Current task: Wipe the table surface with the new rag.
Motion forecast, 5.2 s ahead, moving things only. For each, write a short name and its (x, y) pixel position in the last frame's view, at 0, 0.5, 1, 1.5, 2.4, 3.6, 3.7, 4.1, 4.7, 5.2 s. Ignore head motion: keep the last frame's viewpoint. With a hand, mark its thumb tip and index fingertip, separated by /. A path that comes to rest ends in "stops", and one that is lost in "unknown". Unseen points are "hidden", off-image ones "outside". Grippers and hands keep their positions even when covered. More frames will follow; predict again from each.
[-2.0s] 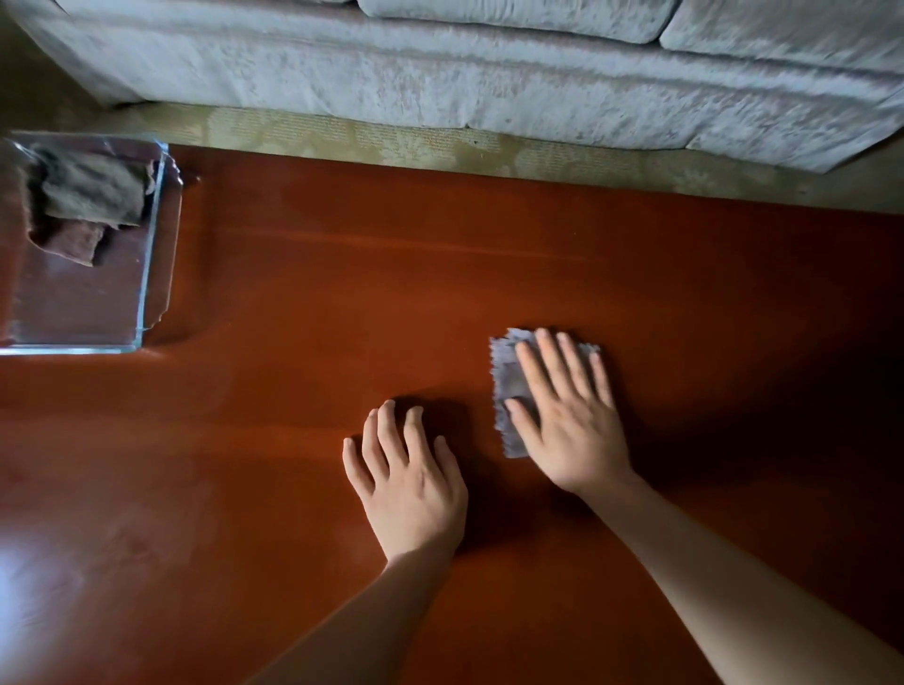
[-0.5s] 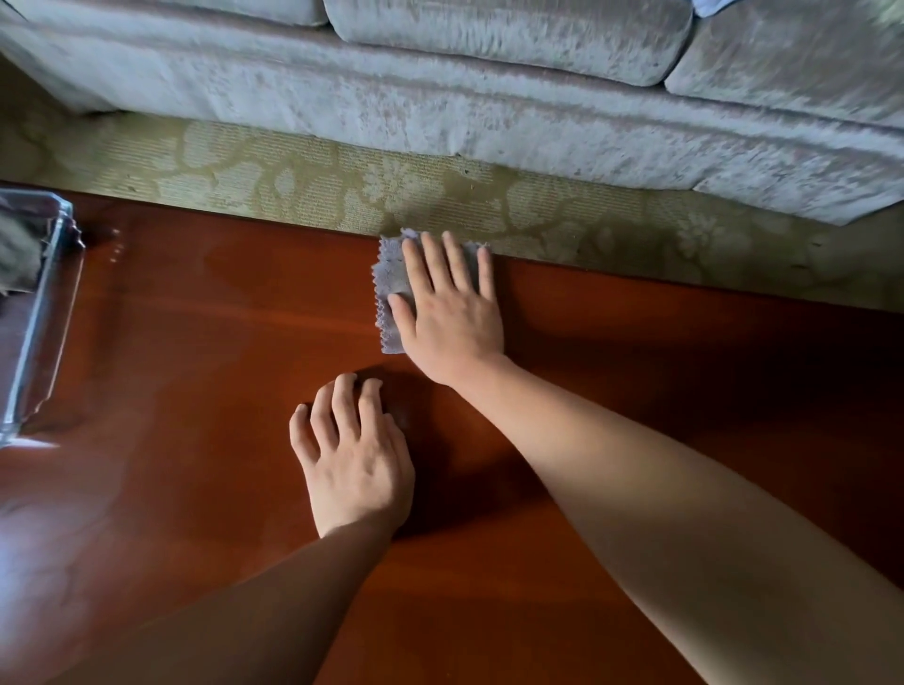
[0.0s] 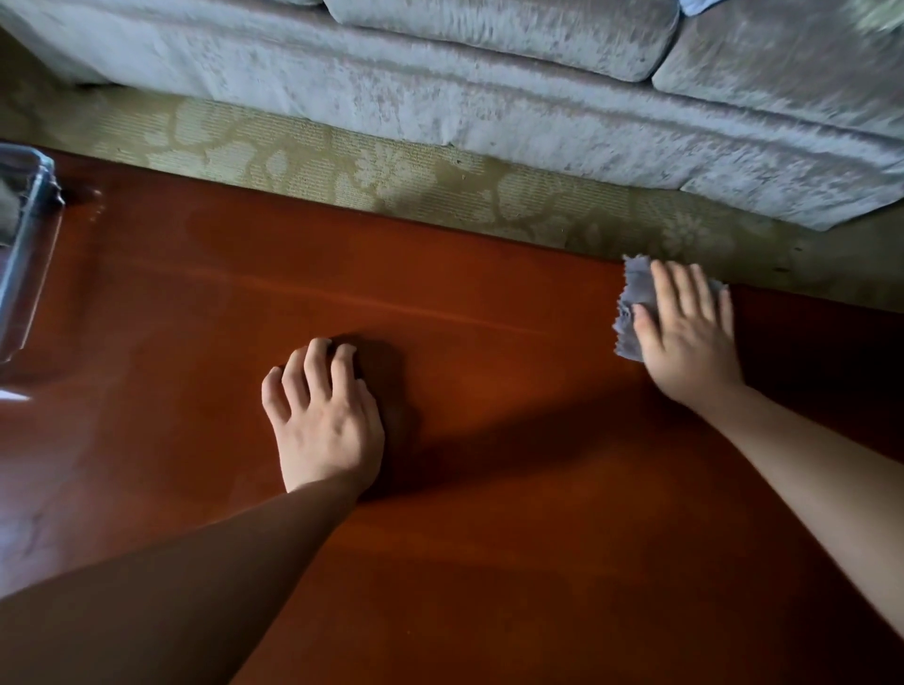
gray rag with zigzag edges: (668, 312) (492, 442) (523, 600) outside outside outside outside outside outside (779, 645)
left hand: (352, 385)/(338, 354) (353, 386)/(343, 355) (270, 657)/(274, 606) (233, 673)/(234, 621) outside outside/(686, 683) outside/(682, 680) outside (696, 617)/(672, 579) (672, 609)/(668, 576)
right hand: (635, 312)/(657, 274) (464, 449)/(477, 389) (481, 612)/(508, 539) outside/(385, 633) outside outside outside outside outside (749, 654)/(761, 582)

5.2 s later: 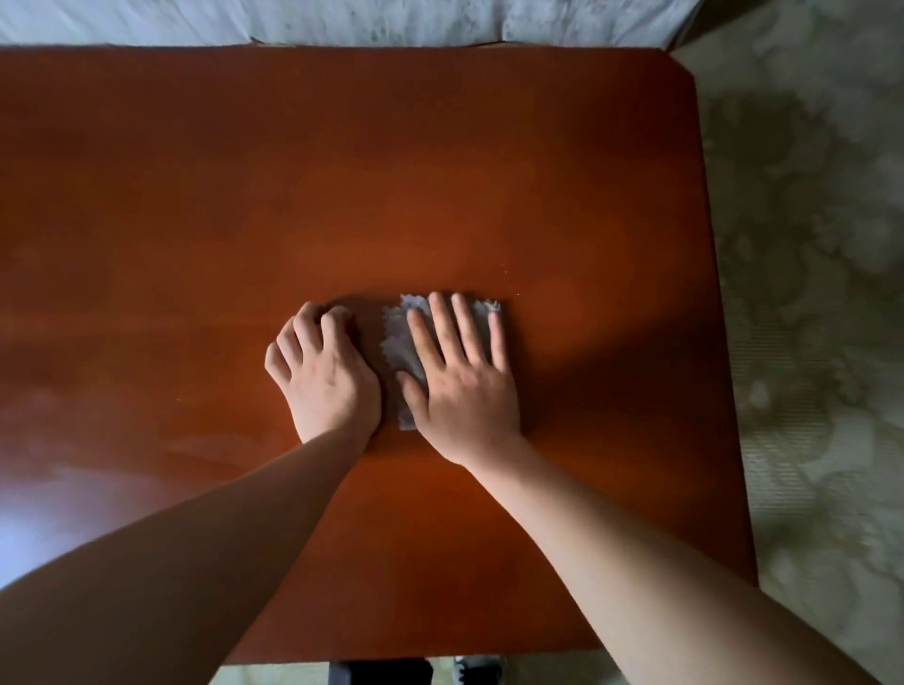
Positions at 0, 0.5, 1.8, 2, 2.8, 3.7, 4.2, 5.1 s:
gray rag with zigzag edges: (441, 360) (640, 306) (644, 97) (559, 78) (608, 80) (511, 203) (294, 377) (613, 532)
left hand: (344, 350)/(341, 324) (368, 330)/(336, 304) (440, 184)/(425, 168) (440, 184)/(425, 170) (445, 181)/(433, 165) (218, 246)/(204, 227) (204, 278)/(204, 256) (415, 420)/(409, 385)
right hand: (404, 369)/(421, 309) (596, 301)/(646, 271) (615, 89)/(662, 61) (525, 54)/(548, 33) (569, 80)/(605, 50) (471, 213)/(501, 174) (252, 394)/(279, 332) (566, 541)/(597, 471)

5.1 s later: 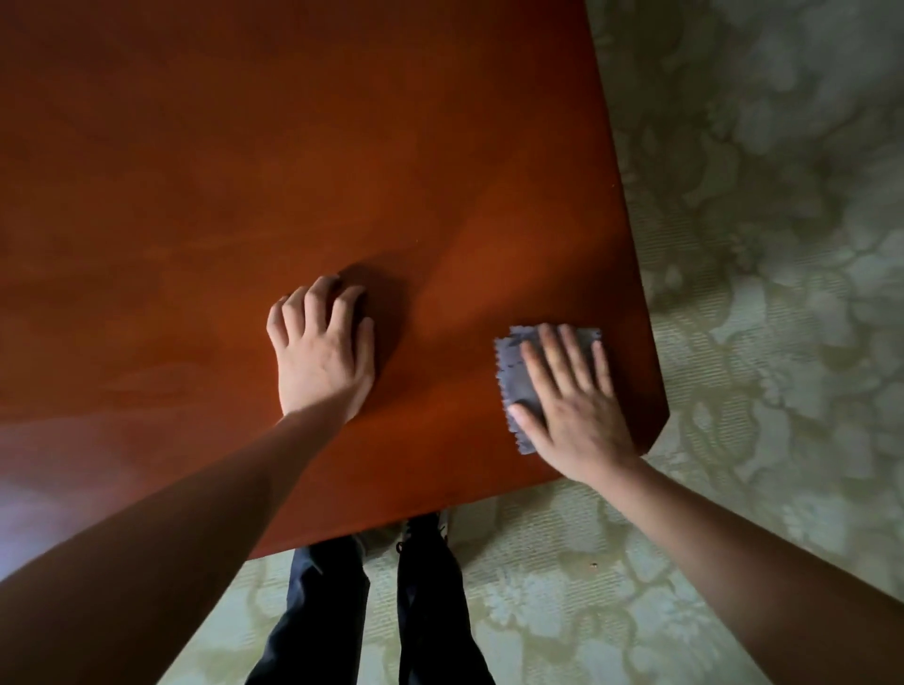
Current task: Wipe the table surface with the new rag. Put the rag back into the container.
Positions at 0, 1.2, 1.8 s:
gray rag with zigzag edges: (549, 386) (83, 307) outside
left hand: (360, 319)/(349, 290) (29, 325)/outside outside
right hand: (512, 401)/(531, 341) (149, 303)/(168, 306) outside

